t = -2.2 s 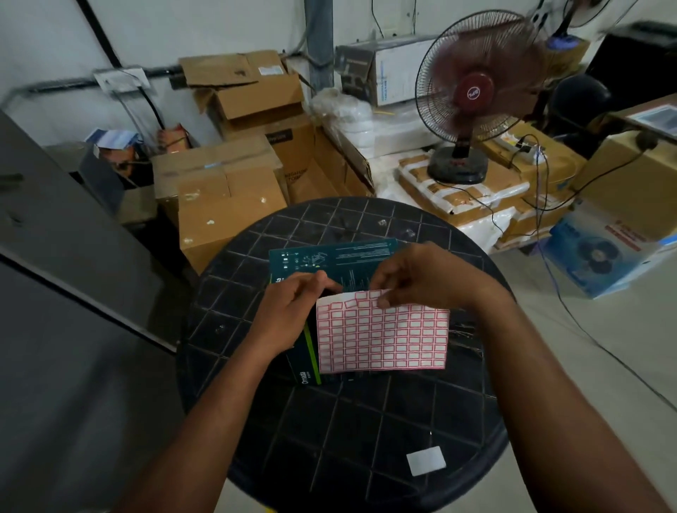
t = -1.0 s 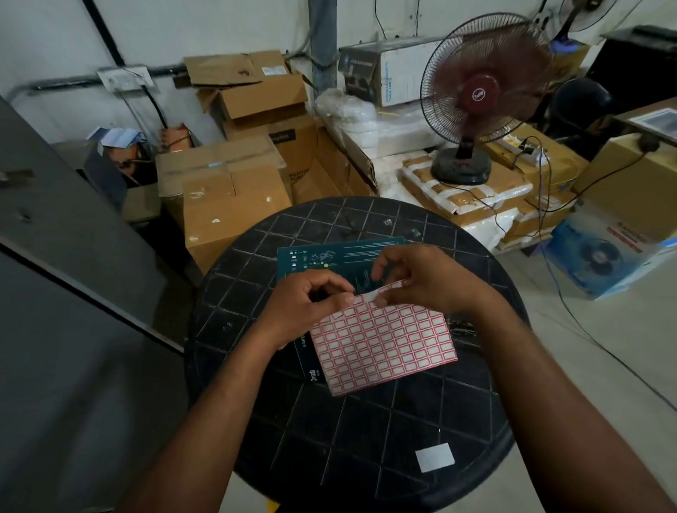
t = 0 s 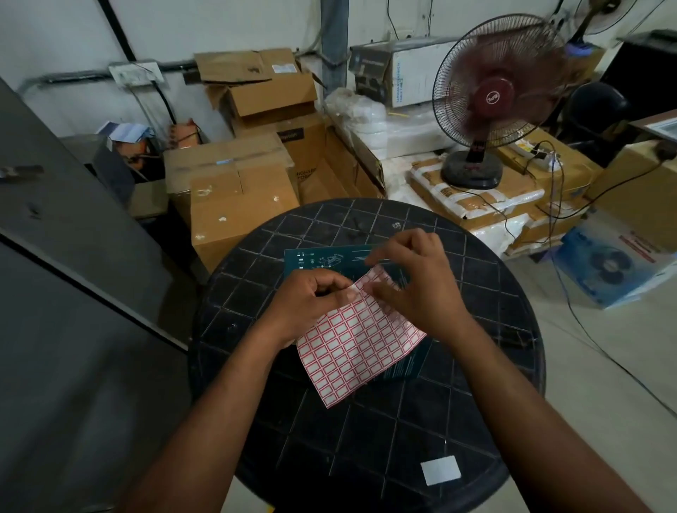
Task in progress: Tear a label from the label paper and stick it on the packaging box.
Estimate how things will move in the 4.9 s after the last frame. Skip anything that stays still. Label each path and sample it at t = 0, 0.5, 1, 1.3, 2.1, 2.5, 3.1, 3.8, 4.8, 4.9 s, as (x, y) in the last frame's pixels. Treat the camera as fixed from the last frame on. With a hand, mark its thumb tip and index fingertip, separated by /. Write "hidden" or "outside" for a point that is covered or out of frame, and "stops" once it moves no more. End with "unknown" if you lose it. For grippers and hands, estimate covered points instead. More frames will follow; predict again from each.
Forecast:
sheet of red-bordered labels: (358, 338) (351, 348) (352, 352) (356, 357) (357, 340) (380, 360) (469, 419) (465, 365) (437, 372) (437, 372)
teal Omada network switch box: (400, 365) (400, 365) (400, 365) (400, 365) (400, 365) (384, 310) (422, 310) (441, 320) stops
small red-bordered label: hidden hidden hidden (369, 300) (386, 287) (419, 322) hidden hidden (468, 294) (455, 288)
left hand: (352, 295)/(357, 293) (353, 305)/(360, 302) (361, 311)/(364, 305) (359, 307)/(366, 299) (357, 303)/(365, 295) (364, 289)/(369, 262) (385, 322)/(379, 270) (381, 329)/(379, 275) (392, 329)/(385, 272) (394, 321)/(386, 276)
right hand: (369, 284)/(368, 258) (363, 305)/(364, 289) (365, 302)/(369, 296) (372, 297)/(372, 300) (394, 282)/(392, 288) (421, 316)/(420, 324) (446, 356)/(449, 359) (445, 393)/(444, 379) (473, 296)/(464, 299) (463, 288)/(454, 293)

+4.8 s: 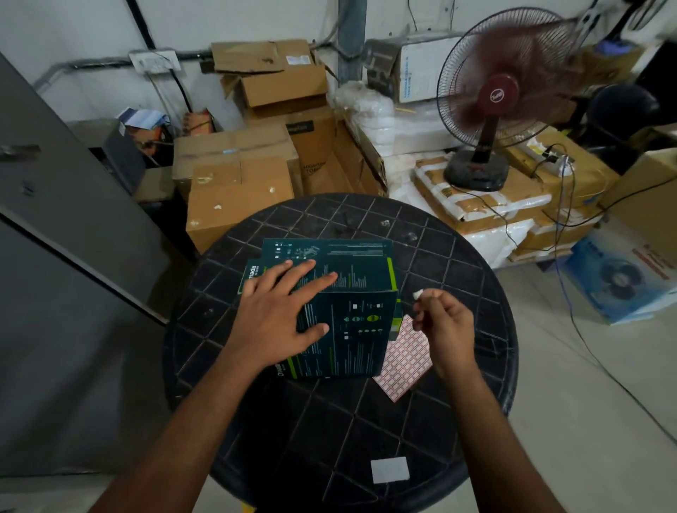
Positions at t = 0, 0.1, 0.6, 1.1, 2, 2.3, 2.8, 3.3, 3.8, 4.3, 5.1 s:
teal Omada network switch box: (328, 312) (320, 311) (274, 317) (259, 316) (258, 318) (258, 320) (257, 320) (260, 319) (261, 323) (259, 320) (261, 314)
small red-bordered label: (418, 295) (398, 287) (315, 290) (309, 295) (305, 299) (302, 299) (305, 299) stops
left hand: (331, 324)/(330, 267) (330, 316)/(330, 271) (302, 303)/(306, 295) (303, 305)/(304, 298) (305, 304)/(306, 292) (305, 305)/(306, 293) (306, 304)/(307, 292) (306, 301)/(306, 289) (305, 304)/(305, 291) (288, 307)/(290, 290) (255, 307)/(255, 292)
right hand: (423, 298)/(413, 300) (406, 288)/(397, 293) (327, 290)/(328, 291) (322, 295)/(324, 292) (327, 304)/(316, 297) (313, 299)/(319, 298) (317, 306)/(316, 299) (320, 305)/(318, 295) (316, 307)/(313, 294) (334, 306)/(331, 293) (359, 305)/(359, 291)

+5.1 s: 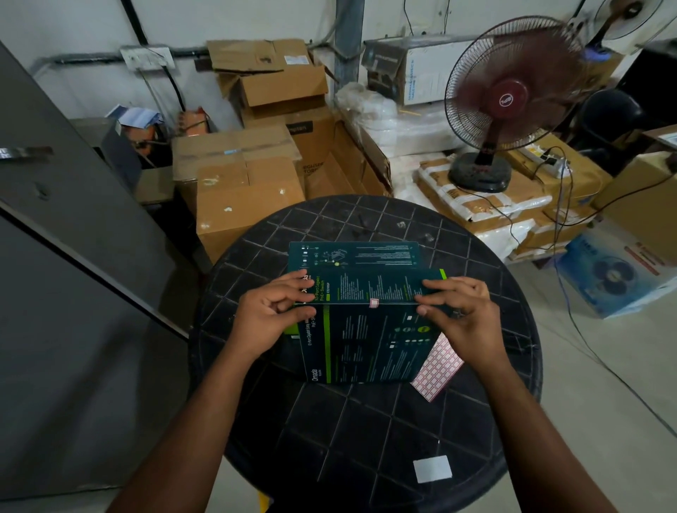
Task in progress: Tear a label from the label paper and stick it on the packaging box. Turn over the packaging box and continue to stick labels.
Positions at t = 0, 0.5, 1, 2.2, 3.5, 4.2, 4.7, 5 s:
teal Omada network switch box: (368, 323) (374, 321) (375, 326) (415, 323) (509, 236) (481, 252) (471, 248) (471, 248)
teal Omada Wi-Fi access point box: (354, 256) (354, 256) (354, 256) (354, 256) (354, 256) (370, 276) (363, 281) (362, 283)
small red-bordered label: (373, 303) (373, 303) (373, 303) (416, 322) hidden hidden hidden hidden
left hand: (312, 313)/(311, 298) (310, 312)/(307, 306) (360, 317)/(363, 309) (307, 267)/(331, 283) (441, 279)/(428, 254) (441, 313)/(429, 286) (374, 320)/(369, 298) (316, 316)/(300, 299)
right hand: (419, 309)/(419, 295) (446, 316)/(447, 304) (393, 310)/(391, 304) (523, 276)/(460, 296) (539, 269)/(539, 257) (505, 274)/(512, 267) (458, 304)/(456, 299) (426, 303)/(431, 302)

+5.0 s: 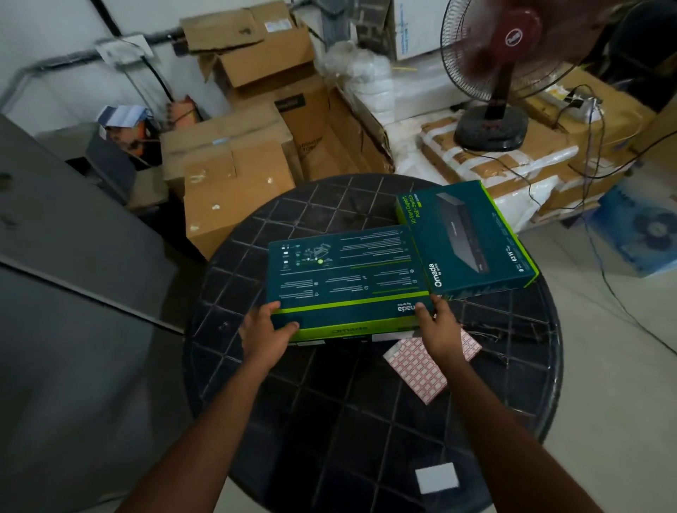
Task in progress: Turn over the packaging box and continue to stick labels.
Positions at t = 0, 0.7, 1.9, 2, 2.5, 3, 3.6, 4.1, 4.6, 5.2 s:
teal Omada Wi-Fi access point box: (347, 283) (294, 308) (329, 391) (326, 388) (288, 413) (272, 368) (301, 366) (303, 357) (298, 349) (299, 351)
left hand: (298, 326)/(281, 307) (208, 346)/(201, 293) (297, 389)/(270, 305) (283, 399)/(261, 312) (351, 445)/(276, 322) (249, 359)/(190, 281) (223, 354)/(206, 263) (267, 349)/(267, 331) (241, 353)/(238, 333) (245, 340)/(235, 341)
right hand: (418, 302)/(426, 297) (372, 329)/(412, 263) (358, 383)/(349, 277) (375, 379)/(369, 280) (317, 334)/(368, 284) (301, 327)/(280, 284) (341, 354)/(350, 289) (324, 344)/(317, 318) (267, 340)/(271, 335) (365, 336)/(363, 323)

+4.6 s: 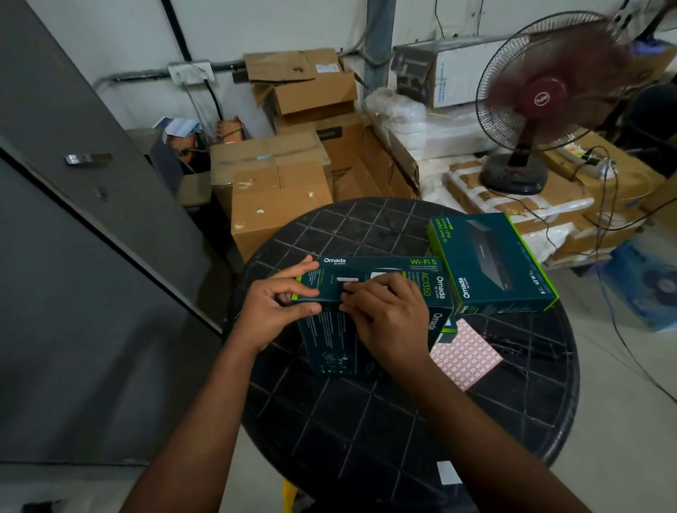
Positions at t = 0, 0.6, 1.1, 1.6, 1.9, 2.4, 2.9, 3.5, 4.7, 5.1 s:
sheet of red-bordered labels: (464, 355) (464, 355) (464, 355) (465, 357) (461, 357) (465, 362) (512, 307) (442, 309) (394, 333) (392, 330)
teal Omada Wi-Fi access point box: (365, 312) (369, 311) (371, 305) (375, 301) (370, 303) (371, 302) (382, 307) (345, 313) (341, 309) (341, 309)
left hand: (318, 309)/(317, 292) (324, 298)/(317, 297) (395, 322)/(393, 274) (407, 335)/(417, 278) (400, 328)/(413, 274) (401, 324)/(414, 273) (416, 276)/(415, 267) (386, 251)/(407, 269) (395, 283)/(409, 284) (399, 282)/(412, 280)
right hand: (344, 298)/(346, 295) (423, 307)/(424, 295) (435, 303)/(443, 290) (472, 362)/(486, 351) (466, 372)/(502, 351) (489, 364)/(491, 364) (541, 287)/(544, 285) (489, 275)/(494, 274) (405, 288)/(409, 275) (416, 280)/(413, 277)

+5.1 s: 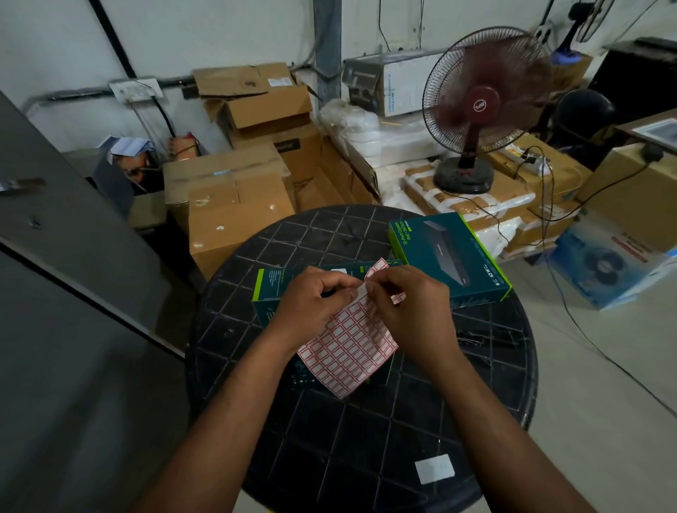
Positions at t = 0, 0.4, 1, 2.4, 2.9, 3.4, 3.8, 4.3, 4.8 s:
sheet of red-bordered labels: (349, 336) (349, 335) (347, 332) (435, 390) (432, 378) (434, 355) (419, 356) stops
teal Omada Wi-Fi access point box: (301, 323) (301, 323) (301, 323) (339, 314) (342, 312) (340, 314) (341, 317) (328, 323) (328, 323)
small red-bordered label: hidden hidden (357, 279) hidden hidden hidden hidden (330, 250) (334, 248)
left hand: (356, 287)/(367, 285) (353, 280)/(365, 277) (353, 267)/(360, 292) (359, 275)/(346, 237) (359, 273)/(346, 237) (358, 276)/(342, 240) (364, 284)/(348, 247) (304, 245)/(335, 247) (310, 254)/(335, 244)
right hand: (372, 284)/(369, 282) (374, 277)/(373, 277) (366, 289)/(370, 282) (456, 364)/(463, 354) (419, 390)/(417, 364) (413, 391)/(416, 359) (419, 329)/(419, 326) (344, 252)/(344, 253) (341, 253)/(338, 258)

